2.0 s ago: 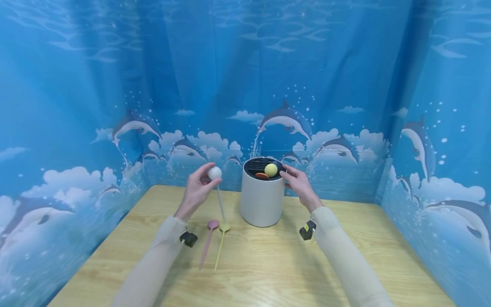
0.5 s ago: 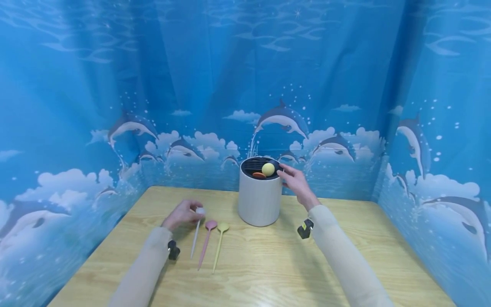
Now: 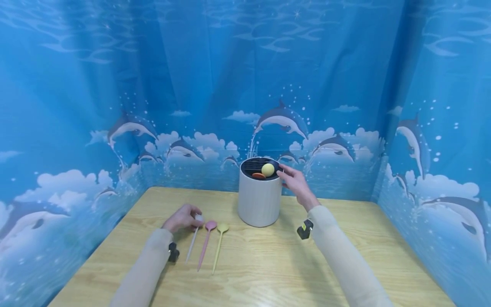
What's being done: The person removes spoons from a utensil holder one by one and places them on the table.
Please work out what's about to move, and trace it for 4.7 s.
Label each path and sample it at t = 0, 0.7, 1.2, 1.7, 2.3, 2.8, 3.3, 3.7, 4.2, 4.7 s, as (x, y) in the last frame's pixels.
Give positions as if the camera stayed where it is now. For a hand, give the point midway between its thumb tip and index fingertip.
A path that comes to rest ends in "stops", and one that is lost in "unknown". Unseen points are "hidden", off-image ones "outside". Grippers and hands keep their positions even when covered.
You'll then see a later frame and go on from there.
left hand: (201, 221) (199, 223) (198, 223) (199, 209) (213, 194) (228, 182) (239, 174) (246, 172) (249, 174) (250, 174)

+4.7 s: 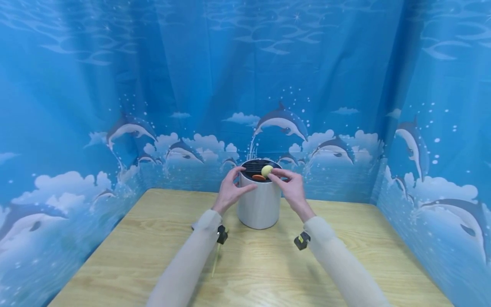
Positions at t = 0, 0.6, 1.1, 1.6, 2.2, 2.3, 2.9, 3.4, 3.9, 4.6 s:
orange plastic spoon: (259, 177) (259, 177) (258, 176) (263, 173) (272, 170) (272, 169) (270, 168) (273, 166) (271, 162) (277, 152)
right hand: (269, 172) (261, 176) (260, 173) (266, 168) (270, 166) (270, 166) (267, 164) (266, 163) (268, 154) (284, 135)

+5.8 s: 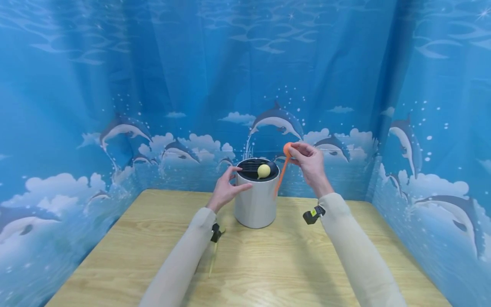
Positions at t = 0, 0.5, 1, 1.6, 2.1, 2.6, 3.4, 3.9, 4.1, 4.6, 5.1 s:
orange plastic spoon: (284, 167) (284, 185) (287, 201) (285, 223) (284, 236) (287, 243) (292, 250) stops
right hand: (290, 146) (285, 164) (286, 178) (283, 202) (280, 216) (283, 223) (287, 229) (286, 231) (286, 231) (286, 231) (289, 227)

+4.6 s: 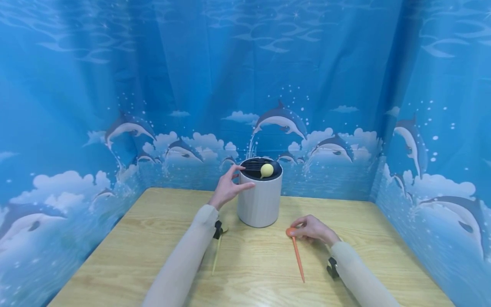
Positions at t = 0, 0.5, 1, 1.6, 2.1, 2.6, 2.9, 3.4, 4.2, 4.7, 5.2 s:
yellow plastic spoon: (266, 171) (266, 171) (266, 171) (266, 171) (266, 171) (266, 171) (266, 171) (266, 171) (266, 172) (267, 169) (273, 163)
right hand: (289, 231) (292, 227) (291, 214) (283, 192) (282, 177) (277, 171) (274, 168) (270, 167) (268, 168) (271, 165) (279, 156)

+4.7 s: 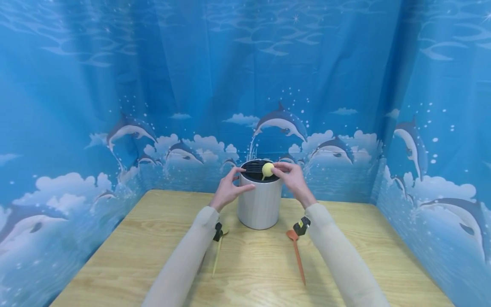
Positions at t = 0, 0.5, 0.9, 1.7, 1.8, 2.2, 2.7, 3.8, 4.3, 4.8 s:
yellow plastic spoon: (268, 171) (274, 165) (275, 163) (278, 159) (280, 157) (289, 159) (292, 166) (298, 198) (304, 209) (307, 220)
right hand: (271, 166) (280, 158) (284, 154) (294, 147) (297, 147) (309, 142) (309, 148) (301, 177) (304, 191) (304, 201)

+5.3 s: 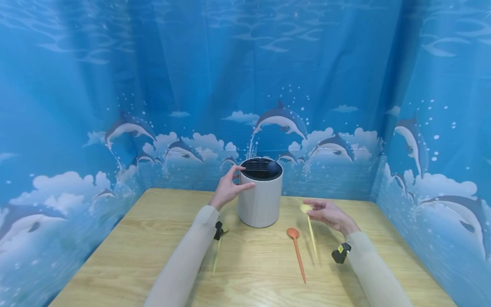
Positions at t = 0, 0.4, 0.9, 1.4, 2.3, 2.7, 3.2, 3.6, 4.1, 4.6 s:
yellow plastic spoon: (311, 229) (310, 238) (309, 244) (311, 245) stops
right hand: (306, 208) (304, 218) (302, 225) (305, 228) (305, 230) (306, 230) (307, 226) (309, 220) (304, 209) (296, 195)

